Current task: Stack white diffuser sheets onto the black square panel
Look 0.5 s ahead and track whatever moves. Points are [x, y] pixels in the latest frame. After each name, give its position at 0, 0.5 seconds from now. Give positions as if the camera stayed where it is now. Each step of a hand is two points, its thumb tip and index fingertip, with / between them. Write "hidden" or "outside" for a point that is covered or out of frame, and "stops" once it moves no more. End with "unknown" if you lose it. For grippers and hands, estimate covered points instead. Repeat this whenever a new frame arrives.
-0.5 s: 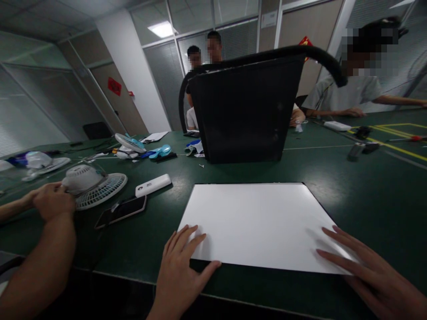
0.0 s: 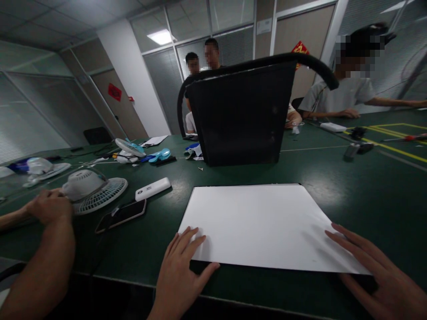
right hand: [341, 272]/[332, 237] [334, 277]/[325, 241]

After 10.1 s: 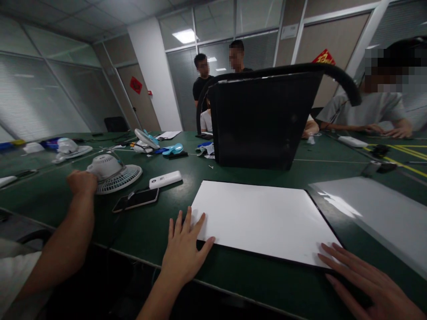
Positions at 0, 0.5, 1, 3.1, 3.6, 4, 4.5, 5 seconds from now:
translucent diffuser film: [380, 218] [380, 218] [380, 218] hidden hidden hidden [267, 226] [262, 221]
left hand: [211, 237]/[203, 216] [209, 235]/[203, 215] [203, 238]/[206, 231] [202, 237]/[205, 232] [197, 233]/[196, 214] [198, 232]/[193, 210] [198, 234]/[202, 225] [199, 233]/[202, 224]
right hand: [334, 286]/[320, 257] [333, 284]/[319, 257] [337, 276]/[321, 253] unknown

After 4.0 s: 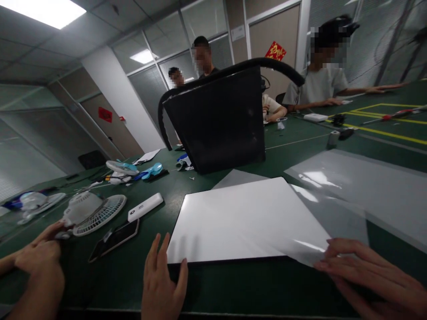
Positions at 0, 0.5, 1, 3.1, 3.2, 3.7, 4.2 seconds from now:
translucent diffuser film: [370, 191] [370, 191] [370, 191] [370, 191] [370, 191] [301, 213] [244, 230]
left hand: [179, 257]/[170, 235] [181, 258]/[187, 246] [182, 257]/[186, 245] [187, 256]/[185, 241] [187, 256]/[186, 240] [183, 256]/[177, 236] [182, 255]/[176, 237]

